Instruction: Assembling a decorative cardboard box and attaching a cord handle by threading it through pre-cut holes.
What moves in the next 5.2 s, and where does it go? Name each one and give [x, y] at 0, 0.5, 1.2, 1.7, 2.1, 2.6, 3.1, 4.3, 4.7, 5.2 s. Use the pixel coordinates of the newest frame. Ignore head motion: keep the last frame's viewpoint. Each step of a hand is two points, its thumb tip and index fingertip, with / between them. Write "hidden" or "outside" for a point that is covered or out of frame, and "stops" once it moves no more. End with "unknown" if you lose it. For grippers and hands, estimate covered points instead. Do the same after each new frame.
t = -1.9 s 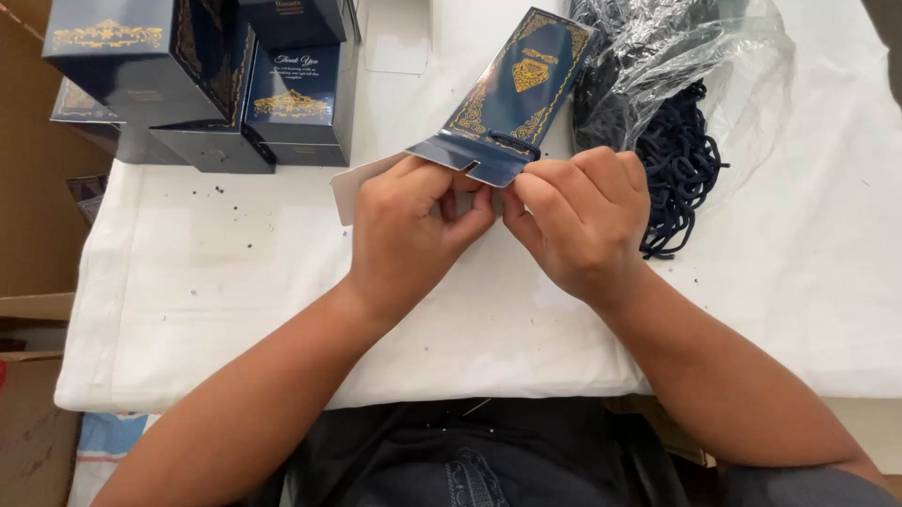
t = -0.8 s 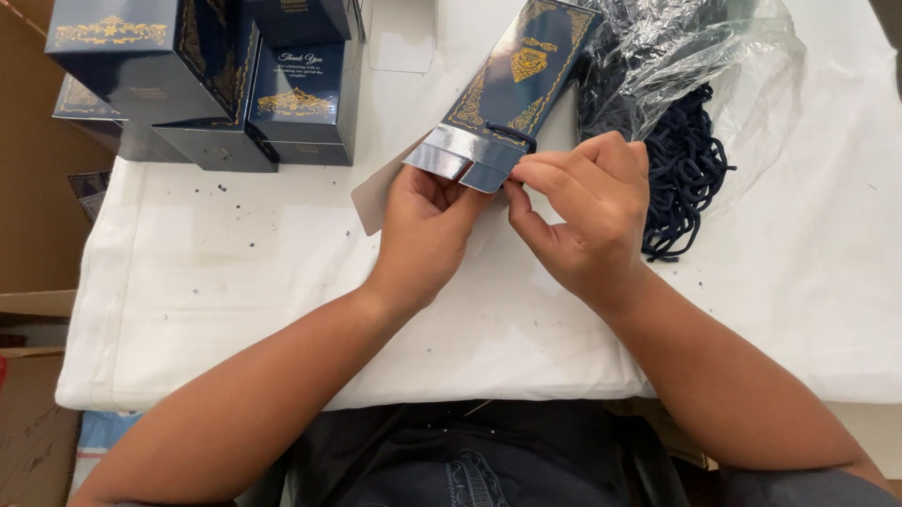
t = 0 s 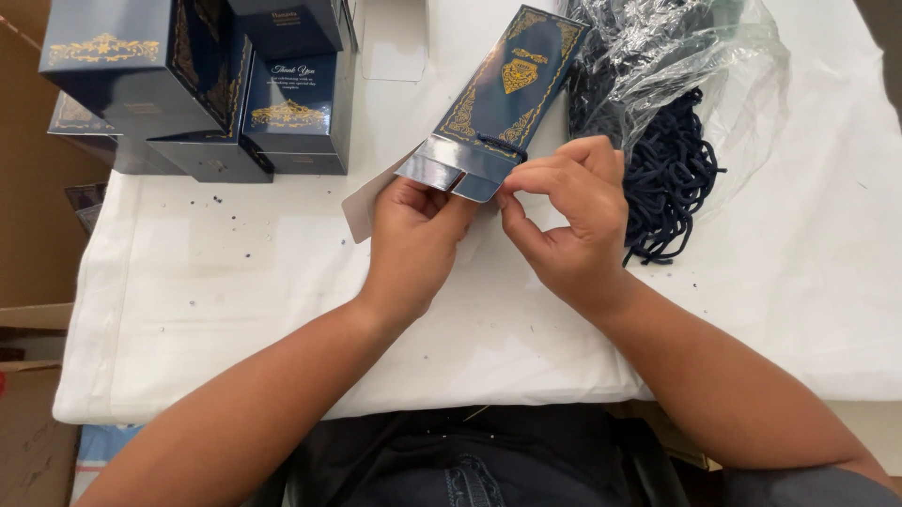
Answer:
navy cord handle: [507, 149] [508, 150] [507, 154] [496, 152] [491, 159] [508, 158] [493, 161] [488, 163] [492, 163] [501, 159]
left hand: [480, 182]/[469, 188] [484, 184]/[472, 184] [475, 183]/[456, 198] [486, 189]/[476, 156] [476, 174]/[471, 168] [485, 201]/[486, 168] [494, 185]/[468, 159] [484, 179]/[465, 158] [487, 180]/[469, 157] [491, 181]/[493, 191]
right hand: [502, 184]/[505, 191] [508, 176]/[512, 189] [500, 185]/[505, 195] [498, 189]/[506, 200] [503, 195]/[509, 206] [511, 185]/[513, 202] [501, 206]/[496, 228] [501, 211]/[502, 236] [504, 215]/[505, 237] [509, 202]/[508, 211]

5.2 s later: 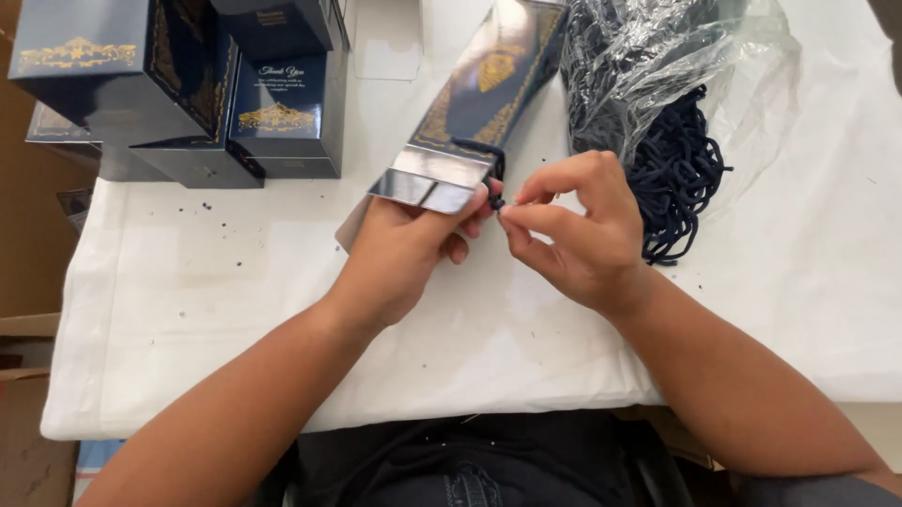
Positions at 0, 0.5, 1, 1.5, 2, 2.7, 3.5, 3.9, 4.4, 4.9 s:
navy and gold cardboard box: [476, 104] [483, 109] [482, 104] [482, 112] [489, 109] [491, 112] [499, 120] [496, 120] [496, 127] [506, 122]
navy cord handle: [496, 163] [500, 168] [490, 166] [487, 175] [498, 175] [489, 162] [479, 167] [478, 167] [474, 173] [486, 176]
left hand: [486, 186]/[489, 197] [485, 195]/[489, 204] [470, 181]/[488, 201] [458, 188]/[471, 228] [461, 204]/[465, 228] [440, 201]/[462, 231] [465, 225]/[429, 249] [456, 225]/[420, 257] [454, 364]/[437, 344] [490, 271]/[474, 142]
right hand: [505, 208]/[505, 218] [513, 195]/[502, 207] [484, 199]/[481, 207] [478, 185]/[472, 201] [477, 190]/[486, 200] [486, 194]/[489, 209] [467, 214]/[489, 228] [469, 211]/[492, 227] [466, 260]/[488, 240] [478, 190]/[488, 168]

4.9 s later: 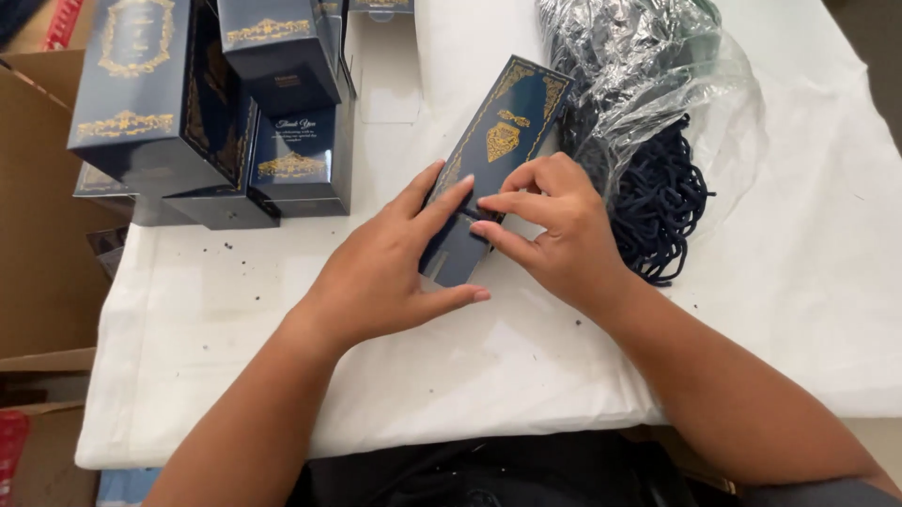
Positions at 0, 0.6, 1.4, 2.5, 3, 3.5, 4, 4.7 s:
navy and gold cardboard box: [495, 162] [496, 161] [466, 122] [273, 103] hidden hidden hidden hidden
navy cord handle: [479, 211] [487, 215] [467, 195] [275, 158] hidden hidden hidden hidden
navy and gold cardboard box: [383, 21] [383, 21] [383, 21] [383, 21] [383, 21] [383, 21] [394, 10] [517, 163]
left hand: [487, 299]/[467, 181] [498, 308]/[449, 221] [443, 259]/[425, 147] [271, 199]/[218, 128] [194, 376]/[169, 299] [455, 260]/[427, 262] [443, 231]/[435, 229] [525, 360]/[491, 350]
right hand: [473, 224]/[481, 203] [511, 206]/[510, 214] [553, 275]/[546, 207] [699, 302]/[693, 296] [506, 280]/[508, 267] [456, 256]/[446, 215] [429, 111]/[433, 59] [691, 192]/[666, 169]

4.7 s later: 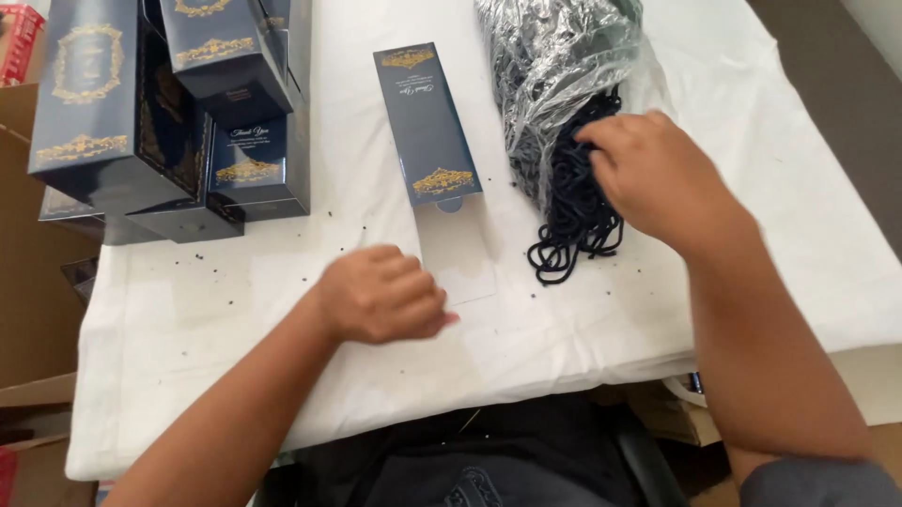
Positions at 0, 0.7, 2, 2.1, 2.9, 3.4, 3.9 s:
navy and gold cardboard box: [430, 138] [397, 130] [421, 226] [421, 226] [421, 226] [421, 226] [382, 95]
navy cord handle: hidden [676, 96] [447, 413] [468, 408] [481, 279] [488, 210] [439, 191]
left hand: [457, 313]/[429, 309] [449, 266]/[396, 253] [419, 390]/[413, 403] [431, 398]/[385, 411] [436, 249]/[422, 248] [415, 245]/[410, 242] [425, 233]/[417, 197]
right hand: [596, 152]/[578, 135] [696, 108]/[704, 106] [553, 373]/[602, 405] [531, 377]/[591, 395] [397, 264]/[387, 196] [482, 149]/[472, 162] [442, 189]/[435, 181]

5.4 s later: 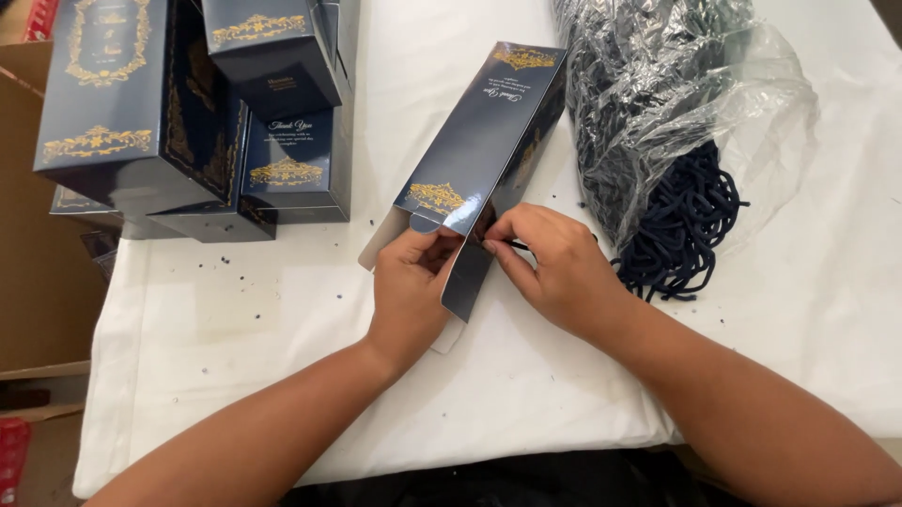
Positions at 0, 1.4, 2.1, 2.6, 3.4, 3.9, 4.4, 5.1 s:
navy and gold cardboard box: [482, 152] [517, 147] [508, 149] stops
navy cord handle: [513, 244] [473, 268] [440, 242] [463, 253] [468, 259] [470, 262] [474, 251] [485, 257]
left hand: [476, 244]/[479, 237] [448, 285]/[434, 299] [436, 230]/[454, 221] [413, 248]/[429, 259] [446, 280]/[469, 222] [473, 280]/[461, 209] [459, 260]/[466, 223] [468, 266]/[466, 227]
right hand: [490, 239]/[495, 243] [481, 250]/[467, 205] [472, 264]/[474, 271] [457, 275]/[478, 264] [467, 258]/[483, 269] [470, 266]/[493, 273] [478, 255]/[494, 261] [485, 256]/[502, 251]

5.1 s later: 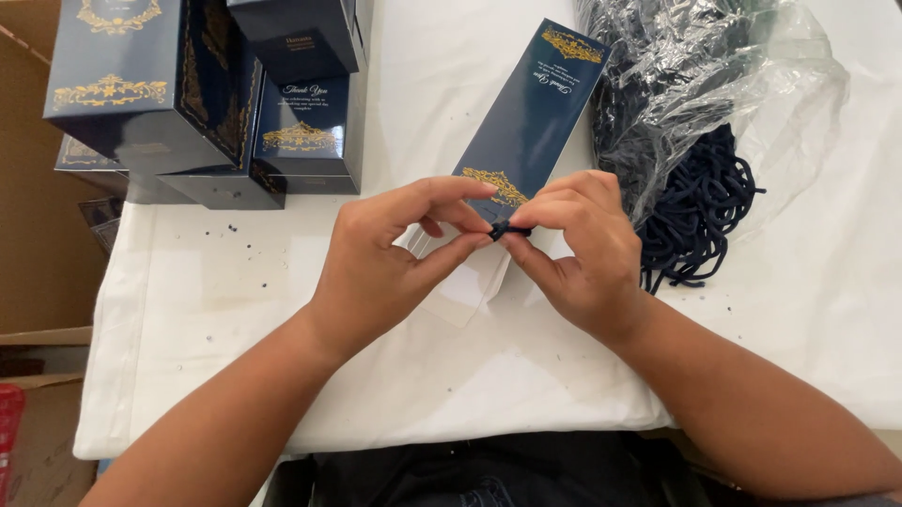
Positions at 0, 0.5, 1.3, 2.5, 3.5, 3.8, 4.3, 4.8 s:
navy cord handle: [505, 230] [494, 238] [487, 238] [497, 230] [499, 250] [500, 250] [492, 230] [485, 233]
left hand: [487, 238]/[489, 197] [471, 233]/[497, 171] [498, 251]/[498, 176] [481, 232]/[491, 220] [488, 245]/[489, 249] [489, 251]/[487, 254] [500, 249]/[490, 223] [489, 236]/[483, 227]
right hand: [504, 229]/[521, 225] [493, 235]/[514, 239] [501, 231]/[505, 242] [507, 220]/[506, 225] [519, 242]/[527, 258] [519, 245]/[527, 261] [505, 232]/[507, 228] [504, 226]/[504, 229]

